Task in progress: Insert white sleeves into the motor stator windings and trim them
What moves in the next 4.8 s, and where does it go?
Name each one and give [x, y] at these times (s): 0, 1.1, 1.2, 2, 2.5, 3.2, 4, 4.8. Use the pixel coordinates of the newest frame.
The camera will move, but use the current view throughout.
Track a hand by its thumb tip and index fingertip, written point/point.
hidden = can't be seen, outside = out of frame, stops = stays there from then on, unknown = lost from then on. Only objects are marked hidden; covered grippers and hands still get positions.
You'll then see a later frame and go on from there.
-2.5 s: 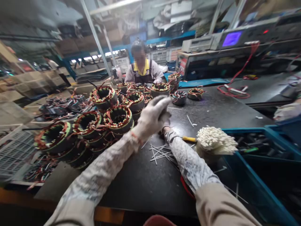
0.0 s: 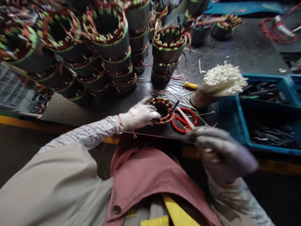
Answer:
copper-wound motor stator: [160, 111] [162, 110] [162, 113] [162, 110] [164, 107] [161, 114] [166, 107] [166, 106]
thin white sleeve: hidden [164, 119] [164, 123] [169, 116] [179, 107] [189, 134] [201, 111] [202, 110]
thin white sleeve: hidden hidden hidden hidden hidden hidden [165, 130] [167, 122]
left hand: [153, 124]/[161, 118] [162, 122]/[166, 108] [162, 120]/[165, 106] [164, 121]/[168, 116] [159, 123]/[166, 116] [152, 121]/[163, 124] [162, 120]/[169, 111] [167, 117]/[169, 117]

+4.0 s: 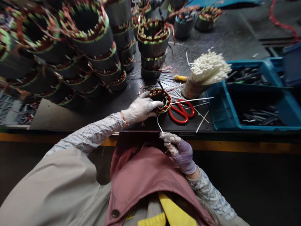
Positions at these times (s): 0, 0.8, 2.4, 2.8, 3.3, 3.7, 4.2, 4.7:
copper-wound motor stator: [159, 101] [158, 100] [153, 97] [156, 105] [156, 105] [159, 105] stops
thin white sleeve: [159, 124] [160, 115] [166, 97] [164, 122] [181, 116] [185, 115] [194, 99] [193, 101]
thin white sleeve: hidden hidden hidden hidden [191, 89] [179, 107] [165, 129] [163, 113]
left hand: [156, 115]/[162, 106] [160, 111]/[163, 111] [154, 113]/[163, 109] [145, 112]/[155, 110] [152, 118]/[158, 112] [151, 114]/[156, 113] [157, 117]/[163, 108] [160, 112]/[164, 100]
right hand: [167, 144]/[166, 143] [162, 122]/[162, 122] [179, 82]/[169, 92] [200, 74]/[203, 76] [238, 46]/[225, 57] unknown

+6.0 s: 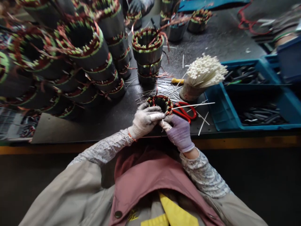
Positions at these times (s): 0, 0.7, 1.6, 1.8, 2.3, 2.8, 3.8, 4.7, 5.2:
copper-wound motor stator: [159, 108] [158, 109] [149, 113] [148, 115] [148, 115] [147, 114] [118, 113] [110, 110] [104, 108]
copper-wound motor stator: [148, 46] [148, 46] [148, 46] [148, 46] [148, 46] [148, 46] [148, 46] [152, 77] [153, 114]
red-handled scissors: [183, 111] hidden [182, 139] [177, 137] [177, 131] [175, 120] [181, 121] [183, 112] [183, 112]
thin white sleeve: [193, 105] [204, 105] [178, 109] [178, 109] hidden hidden hidden hidden hidden
thin white sleeve: [163, 121] hidden [165, 137] [165, 139] hidden hidden hidden hidden hidden
left hand: [160, 118]/[164, 118] [160, 122]/[163, 119] [149, 130]/[150, 114] [149, 129]/[151, 114] [146, 129]/[150, 115] [143, 128]/[148, 119] [112, 122]/[118, 116] [158, 96]/[163, 77] [137, 112]/[145, 110]
right hand: [161, 122]/[162, 125] [170, 98]/[165, 109] [180, 138]/[177, 125] [170, 137]/[169, 125] [174, 129]/[173, 118] [168, 117]/[167, 109] [177, 118]/[178, 110] [195, 79]/[200, 76] [229, 62]/[223, 66]

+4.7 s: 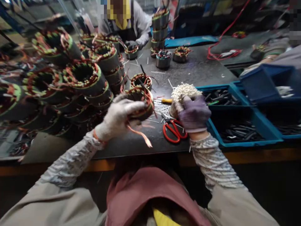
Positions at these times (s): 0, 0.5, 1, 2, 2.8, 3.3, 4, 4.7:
copper-wound motor stator: [139, 104] [144, 133] [146, 131] [147, 130] [145, 129] [144, 128] [145, 130] [146, 132]
thin white sleeve: hidden hidden hidden [154, 156] [150, 143] [149, 141] [150, 143] [148, 151]
left hand: [145, 118]/[147, 104] [129, 131]/[137, 128] [144, 143]/[144, 139] [147, 141]/[150, 129] [149, 139]/[151, 139] [149, 138]/[151, 138] [149, 139]/[151, 138] [147, 143]/[150, 132]
right hand: [177, 103]/[183, 100] [198, 93]/[197, 93] unknown

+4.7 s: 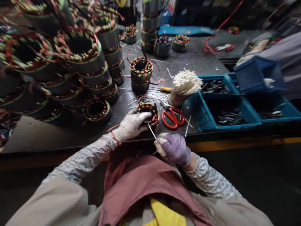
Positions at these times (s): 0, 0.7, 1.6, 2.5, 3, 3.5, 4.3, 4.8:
copper-wound motor stator: [147, 117] hidden [154, 113] [154, 113] [154, 112] [153, 113] [153, 114] [155, 113]
thin white sleeve: [152, 132] hidden [183, 115] [184, 116] [184, 115] [193, 118] hidden hidden
thin white sleeve: hidden hidden [162, 136] [158, 127] [159, 122] [161, 112] [176, 110] [180, 105]
thin white sleeve: hidden hidden hidden hidden hidden hidden [177, 100] [165, 133]
right hand: [153, 137]/[154, 139] [180, 86]/[181, 88] [172, 160]/[173, 160] [159, 130]/[158, 131] [157, 132]/[159, 134] [174, 91]/[168, 96] [185, 88]/[183, 86] [172, 156]/[173, 156]

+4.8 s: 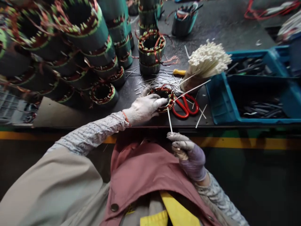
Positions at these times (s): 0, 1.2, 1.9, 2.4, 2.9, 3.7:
copper-wound motor stator: [162, 99] [161, 99] [160, 96] [157, 99] [149, 106] [151, 105]
red-handled scissors: [184, 105] [184, 105] [184, 105] [184, 105] [189, 111] [175, 132]
thin white sleeve: [192, 90] [193, 90] [192, 85] [181, 90] [180, 91] [178, 91]
thin white sleeve: [170, 121] [163, 115] [165, 108] hidden hidden hidden
left hand: [158, 113]/[165, 104] [162, 109]/[165, 111] [162, 111]/[165, 110] [154, 113]/[162, 101] [151, 120]/[155, 112] [150, 119]/[153, 111]
right hand: [175, 145]/[175, 145] [162, 117]/[162, 118] [174, 112]/[171, 118] [206, 99]/[202, 94] [185, 106]/[189, 104] [177, 126]/[174, 116]

